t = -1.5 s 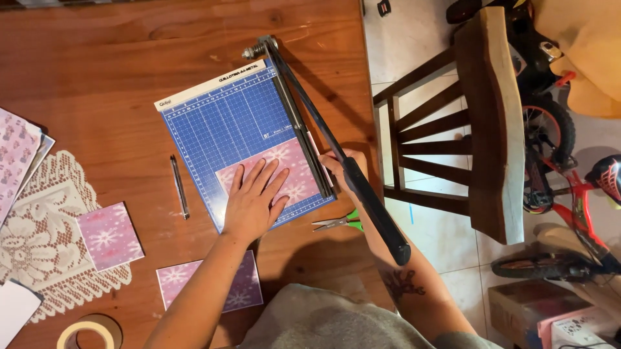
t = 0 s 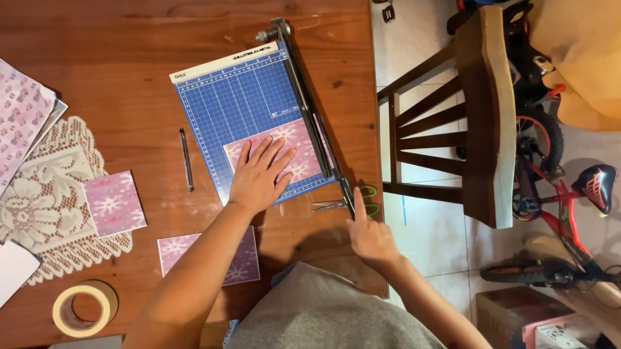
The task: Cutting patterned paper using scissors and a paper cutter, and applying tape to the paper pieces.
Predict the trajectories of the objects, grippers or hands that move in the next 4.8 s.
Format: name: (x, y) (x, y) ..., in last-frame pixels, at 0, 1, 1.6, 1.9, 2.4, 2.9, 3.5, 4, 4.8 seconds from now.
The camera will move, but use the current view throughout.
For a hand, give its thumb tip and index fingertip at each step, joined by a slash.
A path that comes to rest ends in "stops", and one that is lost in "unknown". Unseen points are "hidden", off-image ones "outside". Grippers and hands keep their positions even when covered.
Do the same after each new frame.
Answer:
blue guillotine paper cutter: (258, 124) (252, 125) (252, 125) (252, 125) (252, 125) (252, 125) (243, 128) (251, 126) (251, 126)
right hand: (351, 223)/(358, 192) (322, 145)/(324, 145) (323, 145)/(324, 144) (323, 142)/(323, 142) (325, 131)/(364, 107) (332, 150)/(342, 136) (352, 135)/(343, 130) (321, 143)/(324, 140) (323, 142)/(325, 141)

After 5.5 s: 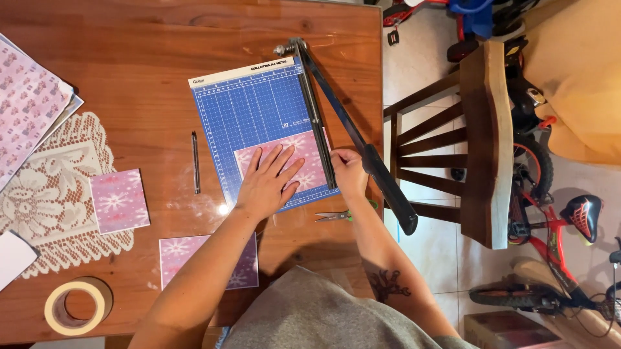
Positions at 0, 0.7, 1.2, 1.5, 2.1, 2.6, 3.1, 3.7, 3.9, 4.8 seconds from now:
right hand: (330, 154)/(330, 152) (341, 163)/(340, 159) (342, 175)/(340, 172) (343, 178)/(340, 175) (334, 172)/(341, 170) (336, 173)/(337, 172) (336, 173)/(338, 172) (365, 155)/(357, 152) (392, 214)/(389, 165) (422, 202)/(383, 242)

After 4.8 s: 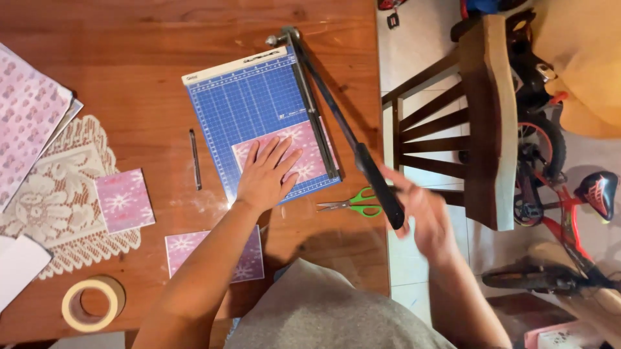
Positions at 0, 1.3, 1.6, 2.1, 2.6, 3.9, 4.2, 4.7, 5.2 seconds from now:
blue guillotine paper cutter: (262, 126) (265, 130) (265, 130) (265, 130) (264, 137) (232, 108) stops
pink snowflake paper rectangle: (283, 158) (247, 134) stops
pink snowflake paper with blue backing: (214, 257) (210, 263) (231, 279) (248, 302) (290, 261) (283, 260) (278, 243) (275, 275) (275, 275)
roll of masking tape: (93, 304) (93, 304) (93, 304) (93, 304) (93, 304) (93, 304) (90, 303) (210, 325) outside
left hand: (297, 174)/(302, 152) (241, 268)/(234, 248) (264, 306)/(264, 290) (250, 311)/(249, 305) (240, 232)/(230, 218) (157, 266)/(118, 258) (124, 299)/(100, 298) (239, 340)/(230, 322) outside
right hand: (417, 185)/(381, 228) (330, 236)/(329, 232) (292, 290)/(269, 263) (282, 288)/(281, 277) (294, 221)/(294, 213) (272, 269)/(265, 240) (266, 253)/(261, 221) outside/(226, 306) outside

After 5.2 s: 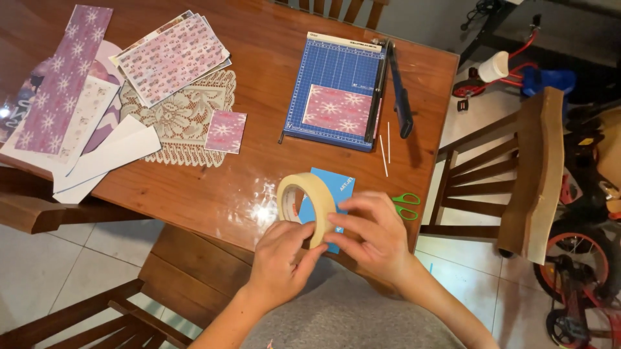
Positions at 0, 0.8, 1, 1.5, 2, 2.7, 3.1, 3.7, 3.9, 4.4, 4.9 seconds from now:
roll of masking tape: (306, 208) (313, 210) (314, 209) (323, 215) (321, 227) (304, 211) (300, 188) (297, 178) (297, 178) (229, 187) (228, 194)
strip of masking tape: hidden hidden hidden hidden hidden (332, 212) (336, 191) (341, 188) (338, 190) (384, 181) (348, 204)
left hand: (321, 245)/(317, 229) (328, 246)/(328, 227) (328, 245)/(328, 227) (335, 253)/(335, 235) (334, 252)/(318, 245) (317, 221)/(308, 217) (318, 190)/(307, 193) (318, 183)/(309, 184) (316, 184)/(308, 183) (251, 193)/(240, 187) (331, 211)/(321, 196)
right hand: (326, 236)/(331, 217) (342, 238)/(345, 234) (343, 239)/(347, 236) (354, 238)/(360, 238) (334, 229)/(337, 210) (345, 203)/(347, 203) (360, 187)/(359, 186) (364, 189)/(362, 189) (358, 194)/(361, 191) (401, 192)/(406, 191) (378, 213)/(381, 210)

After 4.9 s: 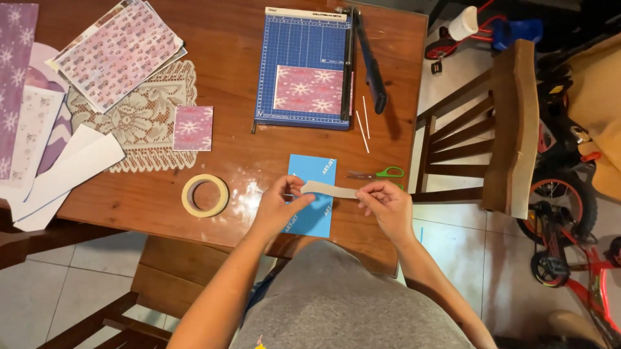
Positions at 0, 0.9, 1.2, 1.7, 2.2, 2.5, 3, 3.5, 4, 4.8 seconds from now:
pink snowflake paper with blue backing: (310, 196) (310, 196) (310, 196) (310, 196) (310, 196) (310, 196) (312, 194) (309, 193) (307, 170) (275, 186)
strip of masking tape: (330, 190) (315, 156) (315, 156) (316, 156) (316, 154) (315, 156) (317, 155) (316, 154) (317, 136) (316, 182)
left hand: (314, 199)/(301, 185) (298, 155)/(292, 160) (297, 156)/(291, 161) (298, 156)/(292, 161) (293, 156)/(290, 142) (303, 169)/(301, 154) (297, 173)/(288, 156) (316, 236)/(313, 209) (298, 206)/(304, 196) (249, 185)/(240, 184)
right hand: (361, 194)/(364, 190) (331, 157)/(334, 158) (331, 155)/(334, 158) (330, 157)/(333, 158) (336, 159)/(341, 152) (327, 181)/(320, 160) (339, 186)/(340, 167) (323, 205)/(329, 204) (318, 166)/(325, 175) (308, 216)/(309, 200)

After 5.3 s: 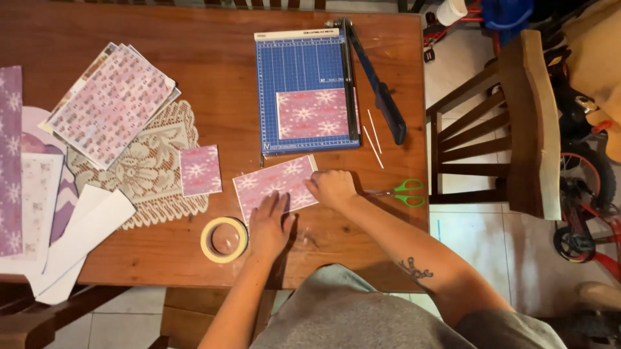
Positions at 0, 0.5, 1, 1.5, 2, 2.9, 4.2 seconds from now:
blue guillotine paper cutter: (307, 91) (307, 91) (304, 88) (305, 90) (311, 107) stops
pink snowflake paper rectangle: (314, 113) (314, 113) (315, 113) (311, 119) (332, 166) (395, 244) (366, 247)
pink snowflake paper with blue backing: (277, 190) (287, 197) (287, 198) (287, 198) (287, 198) (308, 198) (305, 196)
strip of masking tape: (314, 167) (328, 193) (329, 194) (329, 194) (329, 194) (344, 223) hidden
left hand: (292, 217)/(285, 194) (295, 222)/(289, 203) (330, 151)/(330, 122) (326, 155)/(326, 127) (329, 200)/(334, 180) (322, 235)/(326, 229) (321, 241)/(322, 234)
right hand: (306, 184)/(315, 183) (302, 152)/(306, 128) (375, 94)/(385, 85) (363, 110)/(382, 95) (353, 169)/(360, 167) (389, 218)/(385, 218) (359, 218)/(366, 224)

